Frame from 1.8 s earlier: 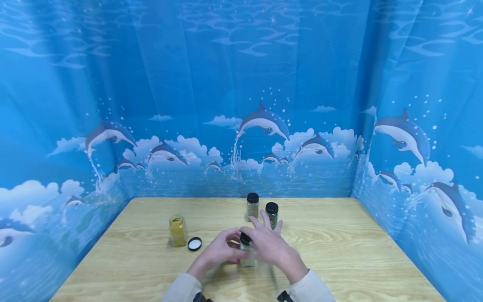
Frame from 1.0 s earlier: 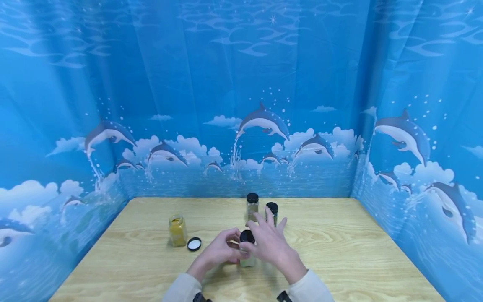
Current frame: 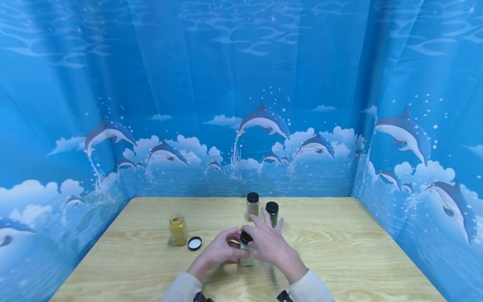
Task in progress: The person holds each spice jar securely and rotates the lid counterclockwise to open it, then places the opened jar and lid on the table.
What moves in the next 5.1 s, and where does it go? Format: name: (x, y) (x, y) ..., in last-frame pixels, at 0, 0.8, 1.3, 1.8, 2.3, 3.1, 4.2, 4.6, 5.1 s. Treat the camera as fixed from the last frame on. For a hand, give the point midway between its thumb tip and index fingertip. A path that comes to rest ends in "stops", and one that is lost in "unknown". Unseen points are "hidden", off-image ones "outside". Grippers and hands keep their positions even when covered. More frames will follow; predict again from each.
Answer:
black lid of pale green spice jar: (247, 237) (247, 237) (248, 236) (247, 237) (247, 237) (248, 236) (247, 236) (247, 236) (249, 226)
right hand: (244, 240) (244, 239) (243, 238) (245, 239) (242, 237) (244, 238) (244, 240) (244, 238) (243, 226)

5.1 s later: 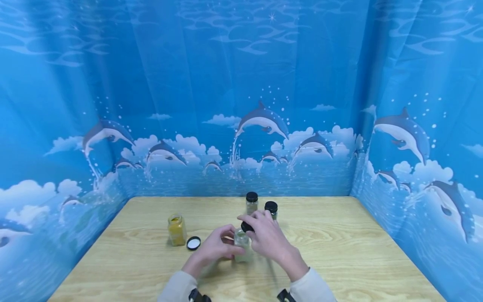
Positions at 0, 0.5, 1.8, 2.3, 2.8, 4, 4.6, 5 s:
glass jar of pale green spice: (242, 247) (227, 237) (213, 219) (213, 217) (212, 216) stops
black lid of pale green spice jar: (248, 226) (251, 229) (225, 244) (218, 242) stops
left hand: (242, 245) (229, 236) (212, 216) (210, 212) (208, 210) (232, 192) (249, 200) (250, 205)
right hand: (242, 226) (244, 231) (223, 245) (217, 246) (217, 242) (239, 211) (250, 199) (251, 199)

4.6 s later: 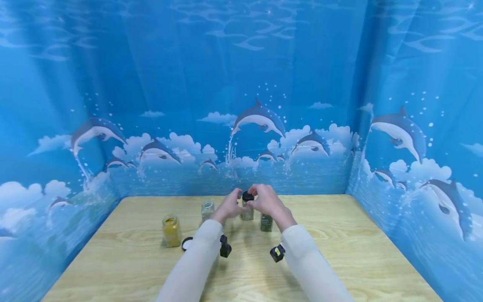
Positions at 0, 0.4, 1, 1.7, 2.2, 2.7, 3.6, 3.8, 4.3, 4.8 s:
glass jar of beige spice: (248, 210) (247, 210) (244, 216) (242, 229) (236, 240) (227, 247) (219, 251) stops
black lid of beige spice jar: (248, 196) (247, 197) (245, 204) (242, 217) (236, 227) (226, 234) (218, 238) stops
left hand: (245, 200) (247, 205) (244, 211) (242, 225) (236, 236) (227, 244) (215, 250) stops
right hand: (246, 199) (247, 199) (247, 202) (244, 207) (244, 210) (240, 216) (227, 229) (223, 232) (217, 236) (214, 240)

